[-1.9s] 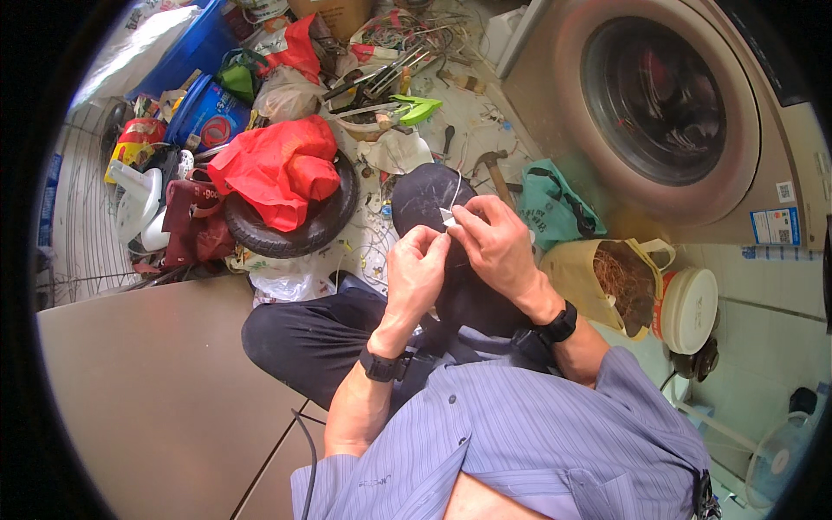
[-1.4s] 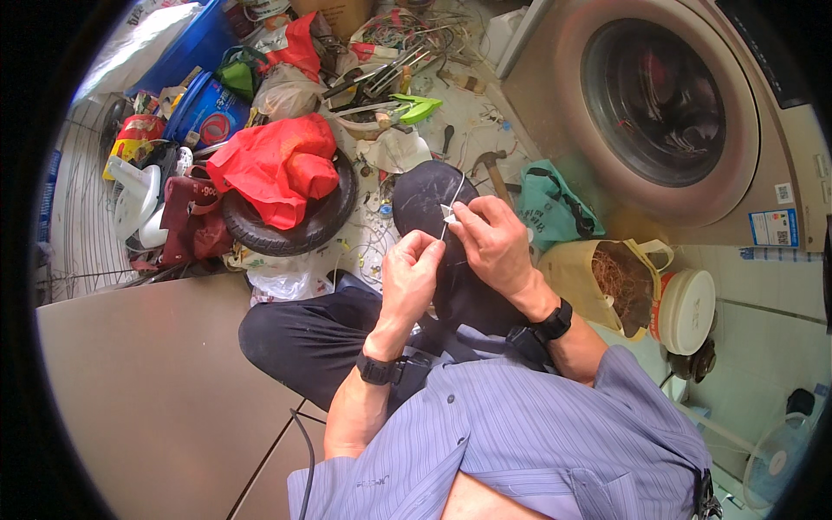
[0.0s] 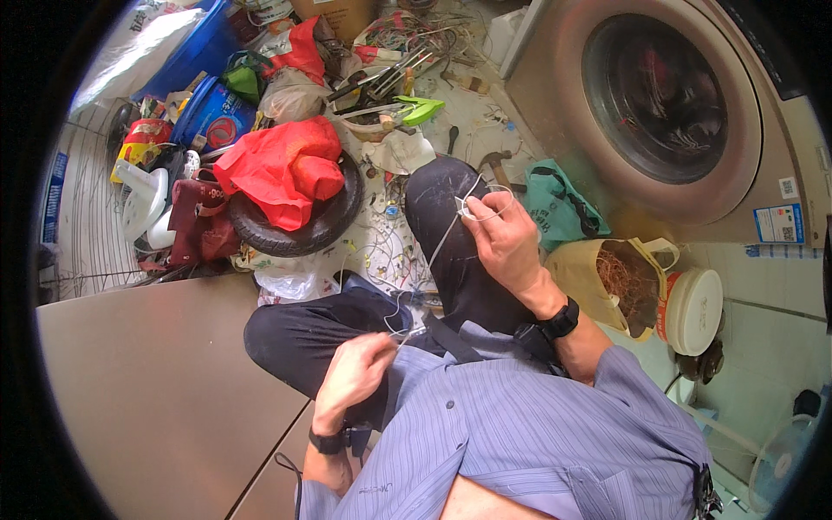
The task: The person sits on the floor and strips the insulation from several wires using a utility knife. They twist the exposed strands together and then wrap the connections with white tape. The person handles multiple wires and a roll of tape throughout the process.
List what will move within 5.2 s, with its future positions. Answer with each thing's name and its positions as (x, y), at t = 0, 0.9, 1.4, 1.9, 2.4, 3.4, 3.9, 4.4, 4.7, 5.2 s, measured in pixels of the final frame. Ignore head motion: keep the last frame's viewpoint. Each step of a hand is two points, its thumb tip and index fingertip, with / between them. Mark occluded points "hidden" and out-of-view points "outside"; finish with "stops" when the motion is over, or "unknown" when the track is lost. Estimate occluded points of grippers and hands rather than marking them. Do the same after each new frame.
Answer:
thin white insulated wire: (433, 259) (461, 232) (449, 250) (451, 237) (464, 224) (467, 242) (474, 237) (458, 214) (454, 208) (463, 206)
metal utility knife: (465, 209) (471, 208) (473, 208) (472, 210) (472, 214) (480, 205) (484, 206) (485, 206) (485, 206) (497, 208)
left hand: (395, 351)/(393, 343) (452, 263)/(447, 267) (412, 330)/(406, 332) (432, 276)/(415, 252) (455, 248)/(452, 249) (452, 286)/(446, 273) (473, 271)/(464, 268) (461, 246)/(457, 245) (471, 239)/(472, 246) (468, 235)/(476, 251)
right hand: (469, 220)/(471, 202) (474, 221)/(479, 202) (476, 220)/(481, 202) (474, 219)/(478, 202) (476, 224)/(479, 204) (483, 215)/(486, 196) (485, 216)/(491, 197) unknown

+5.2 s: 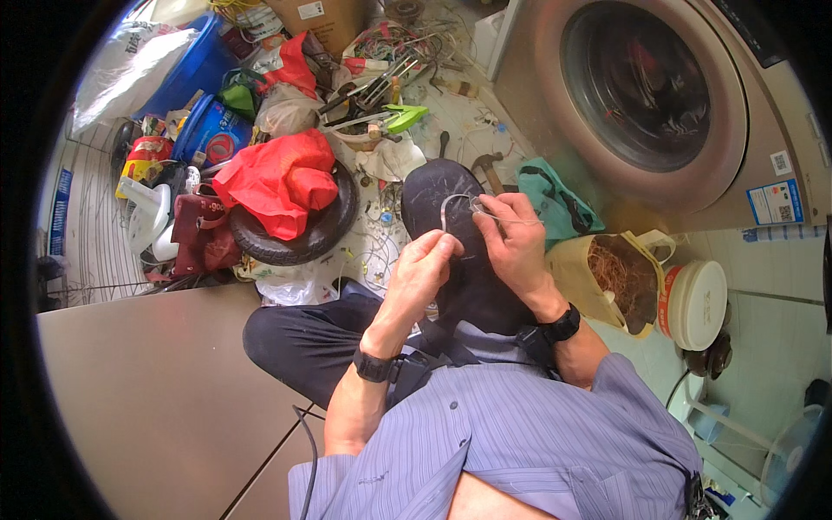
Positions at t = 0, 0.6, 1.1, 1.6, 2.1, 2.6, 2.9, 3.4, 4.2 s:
thin white insulated wire: (443, 208) (461, 222) (458, 225) (458, 232) (457, 239) (452, 244) (446, 252) (446, 202) (456, 203)
metal utility knife: (477, 208) (469, 223) (466, 223) (462, 227) (461, 231) (463, 228) (465, 225) (464, 179) (526, 179)
left hand: (449, 236)/(459, 252) (457, 244)/(459, 262) (455, 248)/(455, 264) (450, 259)/(448, 274) (454, 257)/(451, 272) (445, 277)/(441, 288) (433, 291)/(430, 304) (448, 241)/(446, 258) (454, 237)/(450, 254)
right hand: (480, 217)/(483, 198) (474, 230)/(476, 213) (469, 232)/(471, 216) (468, 240)/(470, 219) (467, 240)/(469, 223) (469, 236)/(469, 219) (471, 233)/(473, 218) (468, 188)/(468, 175) (520, 181)/(528, 165)

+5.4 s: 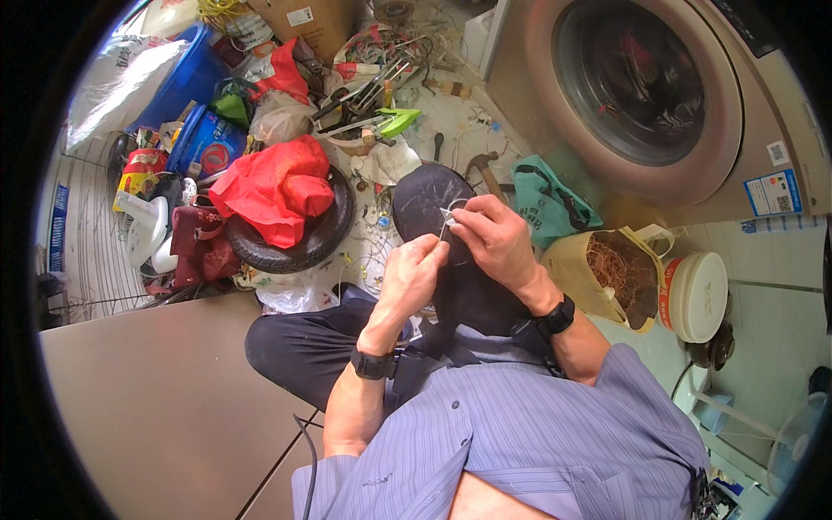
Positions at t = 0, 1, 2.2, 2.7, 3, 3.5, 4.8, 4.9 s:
thin white insulated wire: (443, 227) (444, 228) (452, 222) (451, 228) (456, 224) (441, 204) (440, 236) (440, 238)
metal utility knife: (450, 218) (452, 218) (475, 204) (481, 197) (487, 179) (499, 134) (445, 216) (447, 213)
left hand: (445, 245)/(439, 260) (444, 249)/(437, 266) (447, 258)/(444, 273) (453, 258)/(443, 271) (445, 256)/(439, 266) (441, 254)/(443, 271) (441, 264)/(433, 276) (440, 269)/(433, 281)
right hand: (457, 228)/(459, 215) (458, 227)/(462, 216) (465, 216)/(474, 199) (457, 202)/(460, 208) (462, 189)/(473, 198) (490, 142)/(492, 155) (451, 223)/(455, 211) (452, 221)/(457, 210)

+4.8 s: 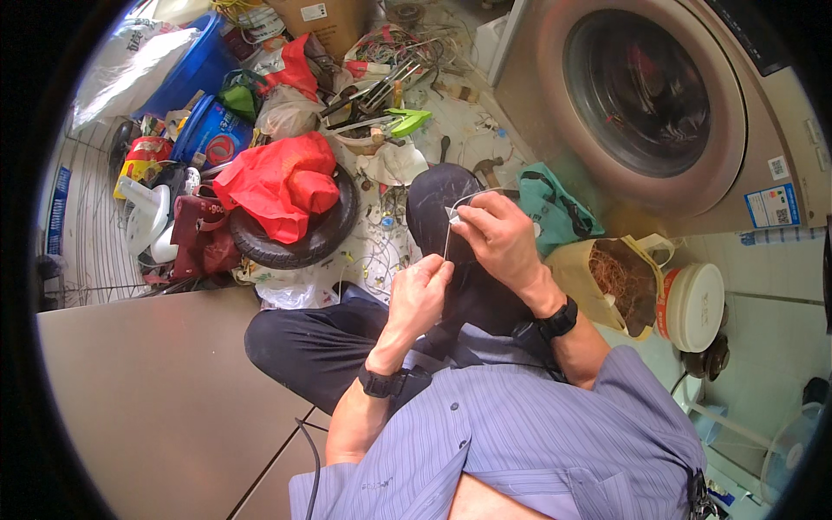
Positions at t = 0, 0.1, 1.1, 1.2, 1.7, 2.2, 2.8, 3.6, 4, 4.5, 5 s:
thin white insulated wire: (449, 237) (448, 239) (433, 252) (432, 251) (417, 258) (404, 260) (411, 247) (394, 248) (381, 245) (352, 284) (351, 249)
metal utility knife: (455, 217) (457, 214) (460, 213) (464, 213) (475, 247) (444, 246) (446, 237) (439, 244) (452, 242) (485, 267) (424, 279)
left hand: (448, 264)/(439, 277) (447, 270)/(439, 281) (411, 314)/(410, 330) (410, 315)/(409, 332) (433, 274)/(444, 291) (431, 276)/(440, 285) (414, 261)/(426, 268) (372, 249)/(391, 251) (342, 246)/(356, 252) (298, 247)/(305, 252) (319, 246)/(338, 255)
right hand: (460, 225)/(465, 213) (461, 222)/(467, 211) (464, 221)/(469, 209) (465, 220)/(471, 207) (449, 253)/(452, 265) (415, 258)/(415, 260) (416, 241)/(422, 248) (413, 247)/(413, 257) (423, 246)/(423, 258) (468, 236)/(467, 249) (385, 239)/(369, 255)

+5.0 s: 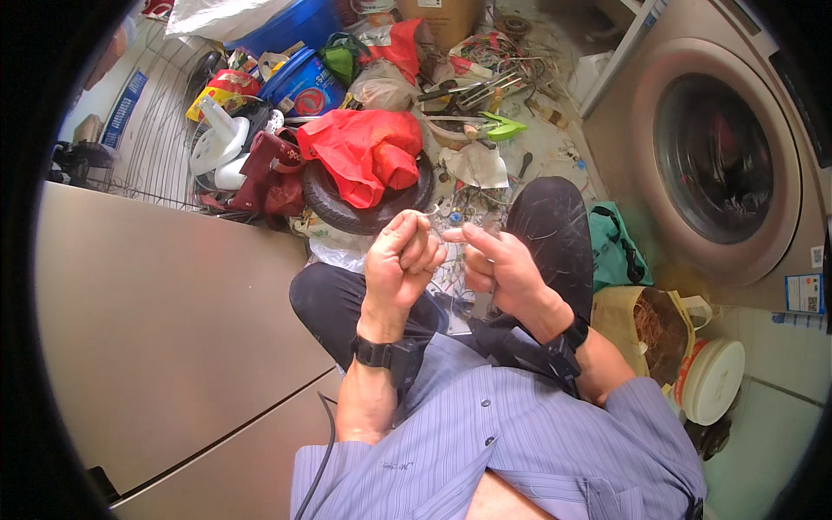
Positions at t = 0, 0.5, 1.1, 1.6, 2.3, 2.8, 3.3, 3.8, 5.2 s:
thin white insulated wire: (435, 226) (444, 230) (422, 227) (421, 241) (391, 235) (364, 239) (416, 262) (418, 204) (384, 201)
metal utility knife: (494, 274) (497, 234) (544, 243) (532, 236) (463, 263) (577, 233) (677, 238) (607, 216) (475, 205)
left hand: (406, 214)/(422, 227) (420, 231)/(436, 244) (391, 235)/(405, 244) (392, 239)/(402, 252) (349, 202)/(354, 216) (263, 183)/(277, 194) (351, 259)/(344, 251) (391, 169)/(420, 174) (317, 150)/(337, 177)
right hand: (469, 226)/(449, 238) (464, 223)/(468, 235) (538, 206)/(542, 214) (543, 190)/(534, 199) (451, 266)/(456, 269) (559, 202)/(561, 213) (681, 201)/(679, 209) (591, 205)/(594, 199) (455, 208)/(434, 187)

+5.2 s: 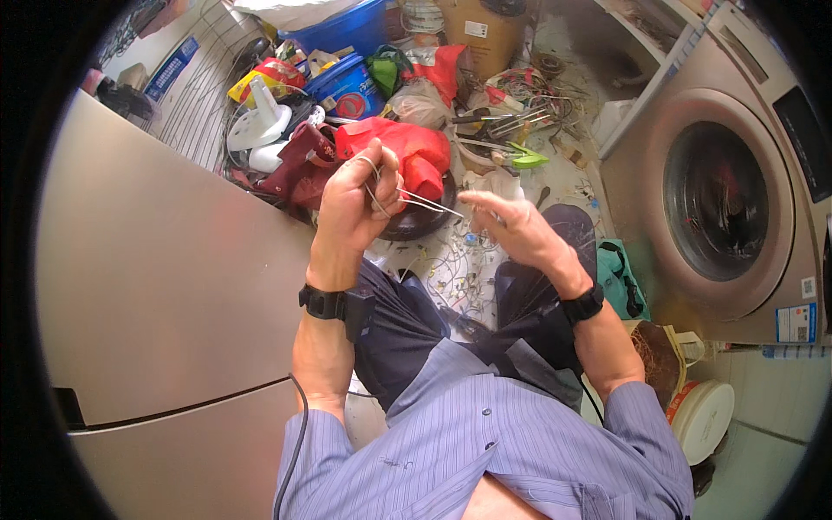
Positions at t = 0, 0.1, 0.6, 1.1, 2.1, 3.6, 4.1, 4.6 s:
thin white insulated wire: (419, 199) (416, 201) (416, 209) (430, 219) (551, 265) (544, 257) (528, 245) (535, 254)
metal utility knife: (497, 218) (491, 232) (519, 253) (582, 277) (623, 281) (585, 274) (604, 274) (597, 266)
left hand: (370, 142)/(384, 168) (364, 143)/(378, 168) (328, 153)/(334, 169) (275, 174)/(275, 190) (475, 244)/(473, 251) (528, 252)/(532, 260) (496, 235)/(501, 235) (508, 239)/(510, 242)
right hand: (479, 219)/(463, 197) (473, 234)/(463, 219) (498, 246)/(502, 240) (567, 267)/(568, 263) (606, 266)/(607, 261) (564, 260)/(567, 254) (583, 262)/(582, 259) (575, 254)/(566, 261)

